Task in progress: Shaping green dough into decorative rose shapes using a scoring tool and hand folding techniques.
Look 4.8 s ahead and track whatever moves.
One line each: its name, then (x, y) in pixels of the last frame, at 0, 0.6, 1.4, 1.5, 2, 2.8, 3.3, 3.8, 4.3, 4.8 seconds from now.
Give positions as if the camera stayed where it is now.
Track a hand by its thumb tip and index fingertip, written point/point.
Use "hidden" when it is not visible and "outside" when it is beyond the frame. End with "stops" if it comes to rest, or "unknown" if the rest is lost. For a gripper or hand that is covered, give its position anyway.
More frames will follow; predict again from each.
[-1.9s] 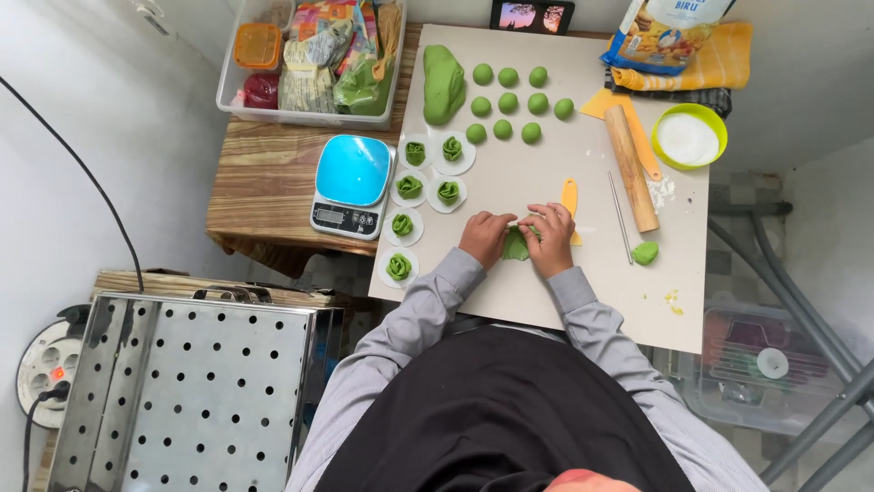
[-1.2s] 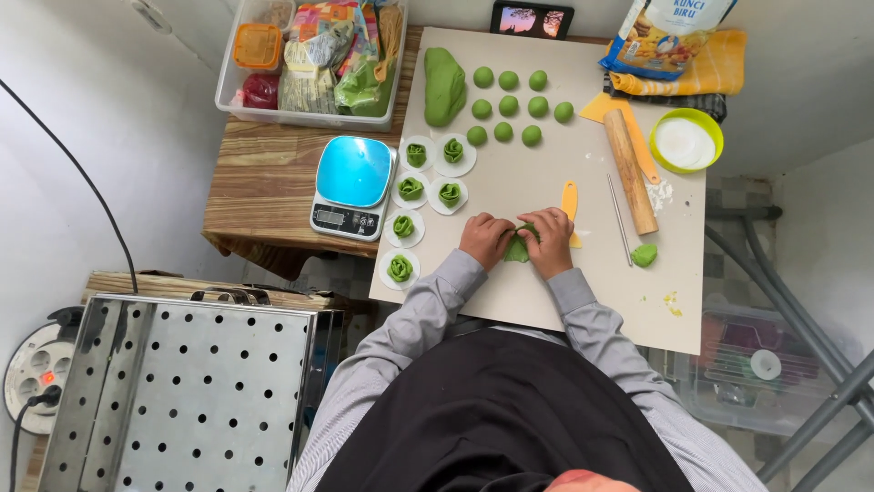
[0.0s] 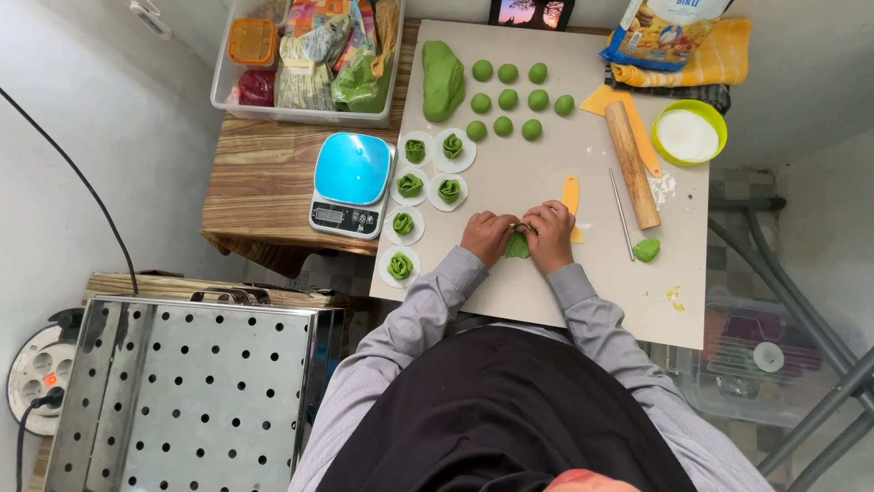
left hand: (513, 228)/(517, 220) (503, 233)/(513, 220) (511, 246)/(511, 215) (520, 252)/(518, 216) (515, 264)/(510, 225) (519, 263)/(513, 230) (519, 263)/(512, 235) (520, 263)/(512, 236) (518, 263)/(513, 234) (505, 258)/(505, 227)
right hand: (516, 225)/(522, 225) (517, 224)/(523, 226) (516, 222)/(525, 227) (516, 222)/(525, 228) (520, 223)/(524, 221) (525, 226)/(529, 229) (524, 233)/(526, 232) (524, 241)/(525, 234) (524, 242)/(526, 236) (520, 259)/(530, 251)

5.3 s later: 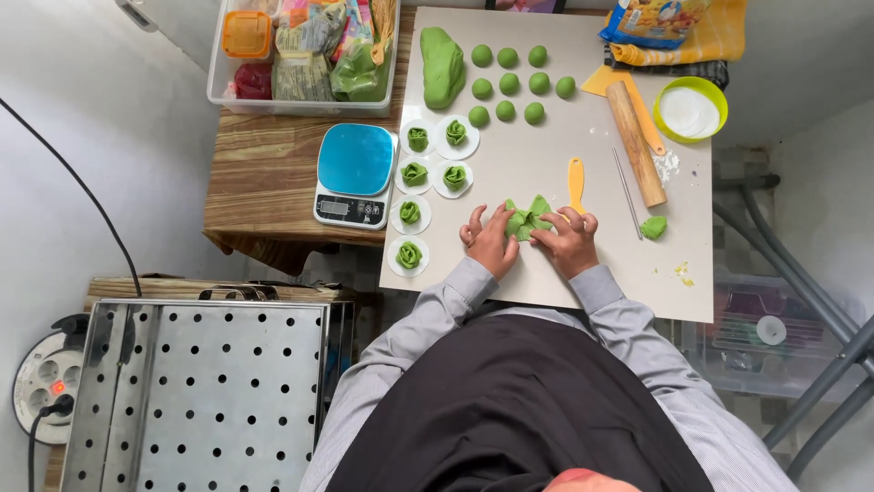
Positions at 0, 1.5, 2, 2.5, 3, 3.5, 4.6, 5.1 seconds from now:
left hand: (512, 239)/(512, 211) (525, 241)/(521, 228) (524, 235)/(521, 224) (523, 229)/(519, 221) (521, 227)/(518, 221) (518, 223)/(517, 222) stops
right hand: (529, 239)/(536, 236) (532, 229)/(538, 227) (531, 227)/(538, 225) (529, 225)/(538, 223) (532, 226)/(538, 224) stops

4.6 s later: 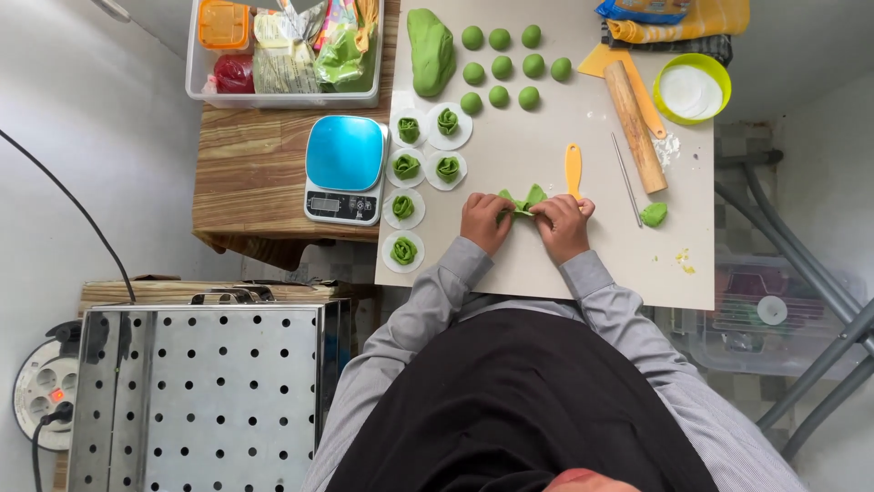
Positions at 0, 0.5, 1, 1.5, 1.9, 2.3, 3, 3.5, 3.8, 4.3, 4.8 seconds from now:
left hand: (510, 215)/(511, 209) (509, 213)/(512, 209) (509, 211)/(512, 210) (509, 213)/(511, 209) (511, 214)/(509, 213) (511, 216)/(510, 215) (512, 216)/(509, 214) (499, 211)/(503, 202) (500, 208)/(501, 197) (506, 211)/(502, 190) (493, 205)/(494, 183)
right hand: (533, 212)/(532, 211) (533, 214)/(534, 213) (536, 211)/(534, 212) (533, 213)/(534, 211) (532, 216)/(534, 213) (530, 216)/(534, 215) (525, 214)/(535, 214) (550, 197)/(552, 198) (543, 197)/(547, 195) (540, 202)/(543, 190) (541, 190)/(542, 177)

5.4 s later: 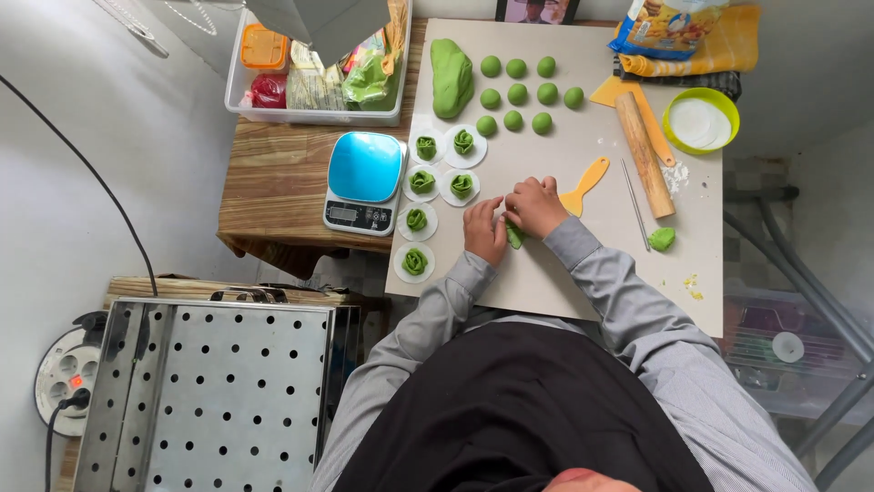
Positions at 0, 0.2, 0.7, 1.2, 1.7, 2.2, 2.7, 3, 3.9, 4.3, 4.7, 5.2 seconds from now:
green dough piece with petal folds: (515, 232) (515, 233) (516, 234) (522, 232) (527, 232) (529, 227) stops
left hand: (501, 219)/(502, 198) (501, 219)/(501, 198) (501, 222)/(502, 201) (506, 225)/(506, 208) (514, 224)/(510, 222) (518, 225)/(511, 217) (516, 223)/(510, 222) (517, 224)/(512, 221) (518, 218)/(515, 219) (514, 225)/(515, 210) (515, 229)/(520, 212) (518, 230)/(523, 213)
right hand: (506, 212)/(513, 209) (507, 217)/(513, 212) (510, 223)/(513, 216) (511, 220)/(516, 216) (517, 215)/(522, 214) (520, 216)/(523, 212) (523, 215)/(521, 209) stops

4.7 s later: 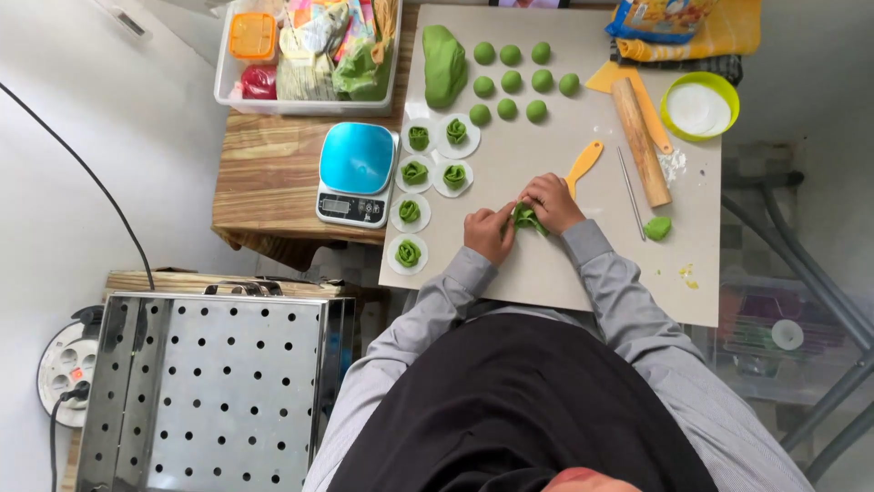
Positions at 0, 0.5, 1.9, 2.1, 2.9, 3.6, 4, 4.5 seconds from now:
left hand: (509, 223)/(514, 205) (512, 223)/(517, 206) (516, 223)/(519, 205) (516, 224)/(520, 207) (512, 221)/(515, 202) (503, 189)/(496, 171) (516, 112)/(513, 98) (515, 184)/(521, 176)
right hand: (519, 200)/(523, 202) (519, 202)/(525, 204) (542, 202)/(531, 205) (543, 202)/(531, 206) (551, 195)/(554, 187) (541, 200)/(545, 200) (557, 196)/(556, 191) (568, 184)/(582, 158)

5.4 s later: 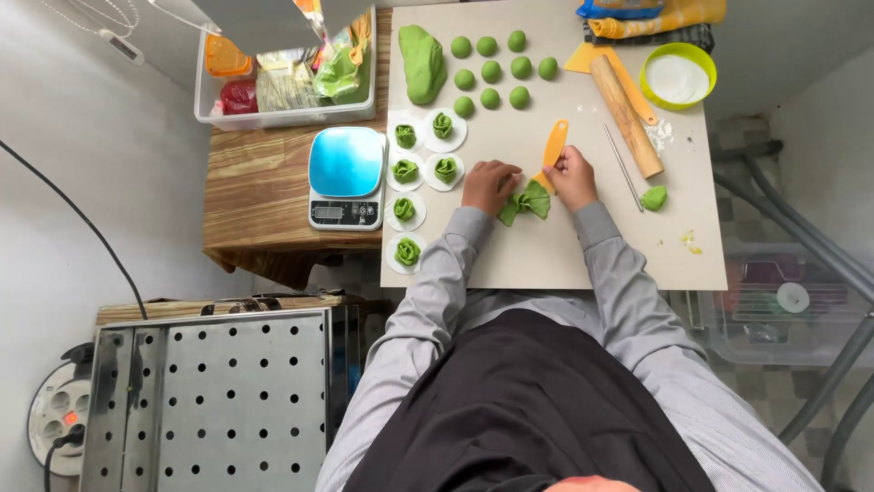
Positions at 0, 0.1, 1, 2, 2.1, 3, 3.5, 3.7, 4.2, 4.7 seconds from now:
small yellow plastic spatula: (552, 154) (549, 156) (565, 162) stops
left hand: (515, 181)/(519, 172) (520, 183)/(524, 177) (524, 185)/(523, 181) (523, 189)/(521, 183) (523, 190)/(523, 177) (522, 189)/(519, 190) (518, 189)/(520, 170) (516, 189)/(518, 182) (515, 195)/(513, 196) (513, 197)/(512, 196)
right hand: (544, 166)/(554, 157) (541, 169)/(551, 160) (542, 173)/(551, 165) (526, 195)/(536, 191) (526, 194)/(534, 188) (525, 193)/(539, 196) (531, 187)/(539, 197) (531, 186)/(539, 197) (533, 192)/(539, 201) (536, 203)/(541, 204)

